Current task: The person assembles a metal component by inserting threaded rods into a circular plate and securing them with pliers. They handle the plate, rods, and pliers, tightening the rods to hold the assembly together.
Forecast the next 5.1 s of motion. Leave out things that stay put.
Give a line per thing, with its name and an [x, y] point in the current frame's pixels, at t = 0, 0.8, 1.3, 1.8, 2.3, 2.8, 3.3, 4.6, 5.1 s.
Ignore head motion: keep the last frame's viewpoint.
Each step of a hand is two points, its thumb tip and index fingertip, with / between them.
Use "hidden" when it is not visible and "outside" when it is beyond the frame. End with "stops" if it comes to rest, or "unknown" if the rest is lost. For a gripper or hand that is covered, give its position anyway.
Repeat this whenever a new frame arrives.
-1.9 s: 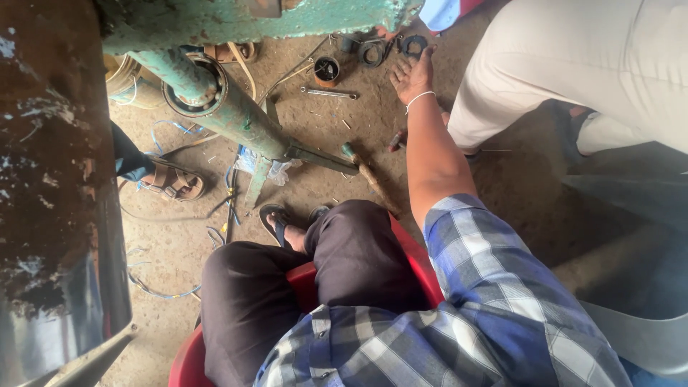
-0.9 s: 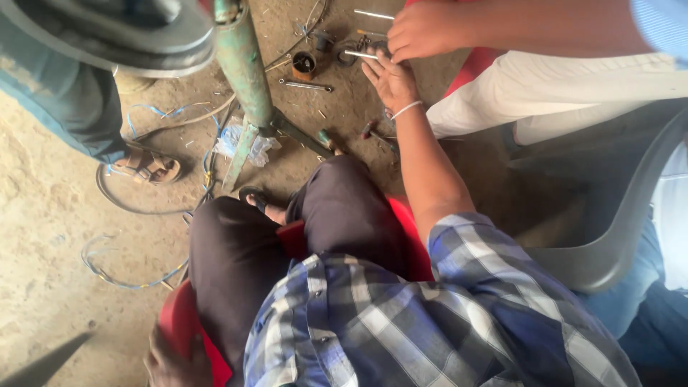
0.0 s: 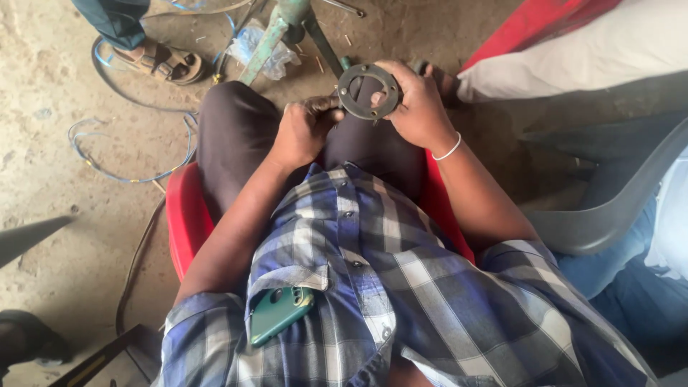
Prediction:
circular metal ring plate: [368, 91] [350, 65] [334, 101] [342, 112] [336, 104] [327, 106] [330, 112] [297, 103] [278, 84]
dark rod with rusty tip: [320, 104] [329, 87] [353, 91] [361, 101] [351, 95] hidden hidden hidden [305, 36]
left hand: [338, 117]/[340, 104] [338, 101]/[326, 80] [350, 127]/[334, 64] [352, 140]/[341, 73] [362, 125]/[326, 72] [347, 129]/[328, 73] [348, 123]/[323, 92] [317, 109]/[300, 83] [265, 78]/[263, 48]
right hand: [365, 95]/[374, 68] [374, 81]/[375, 81] [359, 94]/[360, 87] [362, 110]/[361, 110] [360, 99]/[357, 90] [351, 112]/[347, 115] [350, 117]/[341, 108] [348, 112]/[346, 104] [343, 71]/[348, 70]

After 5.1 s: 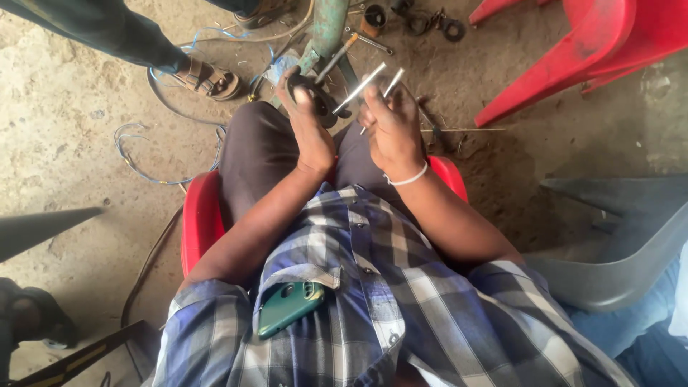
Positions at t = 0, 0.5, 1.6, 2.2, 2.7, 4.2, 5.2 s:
circular metal ring plate: [307, 99] [308, 94] [320, 115] [353, 124] [330, 123] [333, 94] [325, 119]
silver threaded rod: [359, 88] [360, 102] [353, 159] [350, 148] [346, 138] [364, 128] [339, 137]
dark rod with rusty tip: [337, 58] [349, 66] [343, 96] [350, 106] [355, 112] [369, 92] [353, 116]
left hand: [296, 92]/[297, 67] [300, 78]/[305, 60] [280, 91]/[338, 92] [375, 139]/[344, 93] [335, 103]/[337, 97] [356, 103]/[337, 62] [333, 122]/[339, 83]
right hand: [369, 92]/[374, 91] [373, 96]/[371, 91] [350, 149]/[357, 137] [371, 156]/[365, 149] [358, 147]/[361, 132] [365, 143]/[362, 124] [355, 144]/[351, 137]

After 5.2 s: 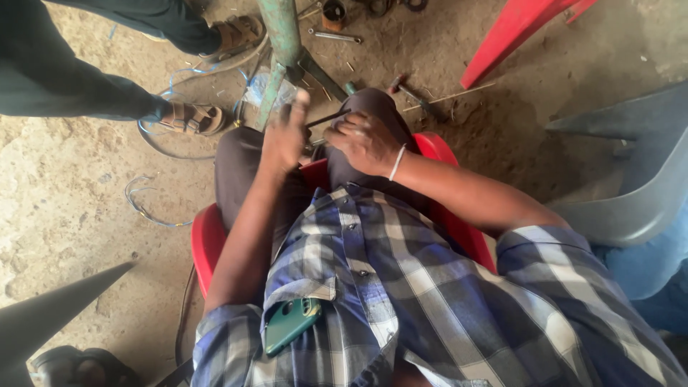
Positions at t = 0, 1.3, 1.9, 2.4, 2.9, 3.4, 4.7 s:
circular metal ring plate: [302, 129] [312, 124] [308, 144] [323, 106] [321, 110] [321, 117] [322, 118]
silver threaded rod: [320, 142] hidden [323, 145] [349, 120] stops
dark rod with rusty tip: [328, 118] [338, 116] hidden hidden [343, 143] [334, 153] [345, 148]
left hand: [310, 130]/[306, 91] [322, 119]/[306, 97] [307, 100]/[312, 130] [329, 140]/[314, 117] [337, 137]/[326, 119] [333, 138]/[324, 120] [339, 134]/[330, 127]
right hand: [337, 145]/[332, 139] [334, 152]/[330, 147] [336, 150]/[338, 142] [352, 126]/[353, 132] [351, 126]/[351, 125] [348, 131]/[345, 137] [358, 126]/[353, 116]

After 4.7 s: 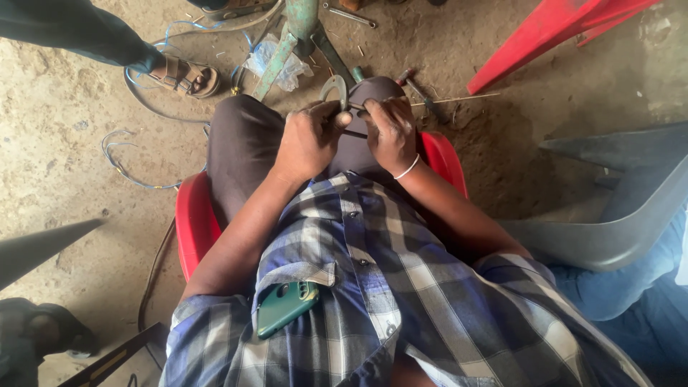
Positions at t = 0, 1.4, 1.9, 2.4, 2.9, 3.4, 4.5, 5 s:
circular metal ring plate: [335, 98] [313, 76] [333, 119] [321, 112] [328, 109] [326, 109] [335, 122] [336, 118]
silver threaded rod: [359, 108] [300, 96] [336, 168] [336, 160] [359, 151] [364, 138] hidden hidden
silver threaded rod: hidden [365, 67] [344, 88] [355, 92] [364, 90] [364, 95] [359, 109] [374, 105]
dark rod with rusty tip: [354, 133] [324, 129] [366, 150] [363, 133] [359, 110] hidden [350, 92] hidden
left hand: [350, 117]/[341, 109] [277, 91]/[304, 86] [301, 94]/[342, 90] [289, 81]/[342, 78] [311, 98]/[340, 68] [356, 125]/[332, 63] [363, 148]/[308, 72] [368, 153]/[278, 65]
right hand: [368, 112]/[366, 101] [359, 96]/[358, 90] [341, 101]/[342, 87] [366, 95]/[369, 84] [367, 97]/[371, 85] [363, 99]/[372, 88] [375, 106]/[366, 101] [373, 104]/[366, 101]

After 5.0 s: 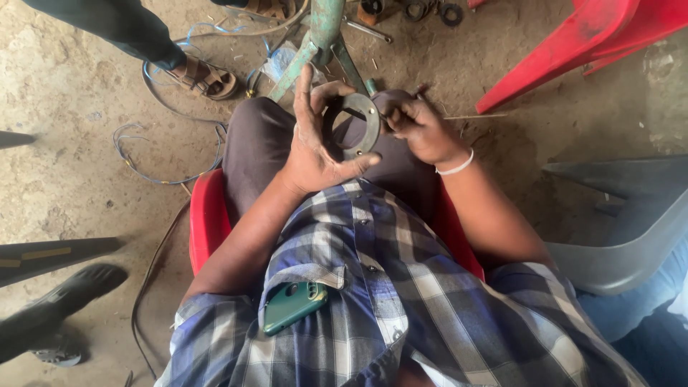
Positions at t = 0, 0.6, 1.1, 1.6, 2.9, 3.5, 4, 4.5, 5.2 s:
circular metal ring plate: [351, 127] [359, 109] [360, 129] [351, 116] [359, 110] [361, 122] [385, 114] [382, 114] [370, 148]
silver threaded rod: hidden hidden hidden hidden [366, 72] hidden hidden hidden [343, 148]
silver threaded rod: [387, 118] [389, 100] hidden hidden [402, 103] hidden hidden hidden hidden
left hand: [379, 163]/[301, 72] [377, 148]/[279, 70] [376, 163]/[351, 77] [364, 114]/[341, 74] [348, 103]/[337, 77] [329, 89]/[341, 98] [330, 60]/[353, 89] [340, 65]/[345, 75] [259, 82]/[280, 71]
right hand: [386, 117]/[379, 113] [391, 101]/[396, 101] [381, 115]/[382, 127] [371, 109]/[367, 94] [358, 117]/[354, 95] [361, 123]/[366, 84] [427, 98]/[395, 78] [413, 83]/[377, 85] [349, 171]/[376, 122]

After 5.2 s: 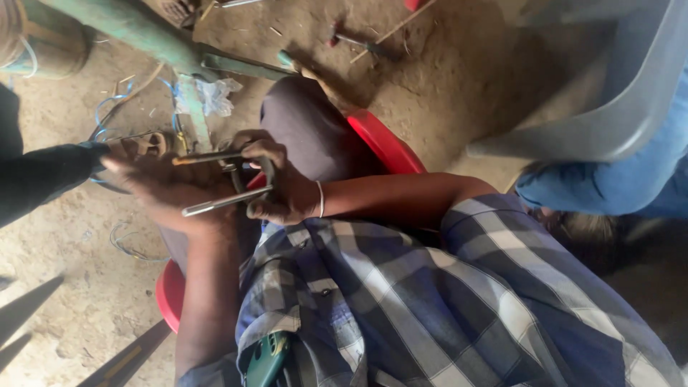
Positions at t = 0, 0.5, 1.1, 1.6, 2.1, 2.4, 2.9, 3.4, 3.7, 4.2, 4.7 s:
circular metal ring plate: [256, 181] [243, 148] [262, 112] [175, 182] [193, 179] [180, 183] [185, 188] [189, 194] [191, 197] [176, 140] [212, 123]
silver threaded rod: [226, 201] [224, 137] [222, 74] [124, 147] [167, 149] [148, 151] [151, 162] [155, 173] [157, 179] hidden hidden
silver threaded rod: hidden hidden [265, 56] [173, 131] [205, 137] [187, 138] [189, 145] [191, 153] [192, 157] hidden hidden
dark rod with rusty tip: [208, 158] [203, 122] [231, 65] [143, 144] hidden hidden hidden hidden hidden hidden hidden
left hand: [119, 176]/[138, 145] [156, 139]/[168, 148] [275, 123]/[226, 94] [189, 175]/[137, 168] [216, 178]/[168, 166] [197, 184]/[149, 177] [218, 158]/[217, 143] unknown
right hand: [250, 215]/[243, 151] [258, 103]/[225, 130] [287, 73]/[259, 98] [285, 168]/[279, 162] [342, 117]/[335, 89] [290, 119]/[277, 88] [344, 117]/[344, 90] [351, 113]/[354, 87] [330, 66]/[326, 22] [169, 101]/[133, 76] [135, 148]/[94, 133]

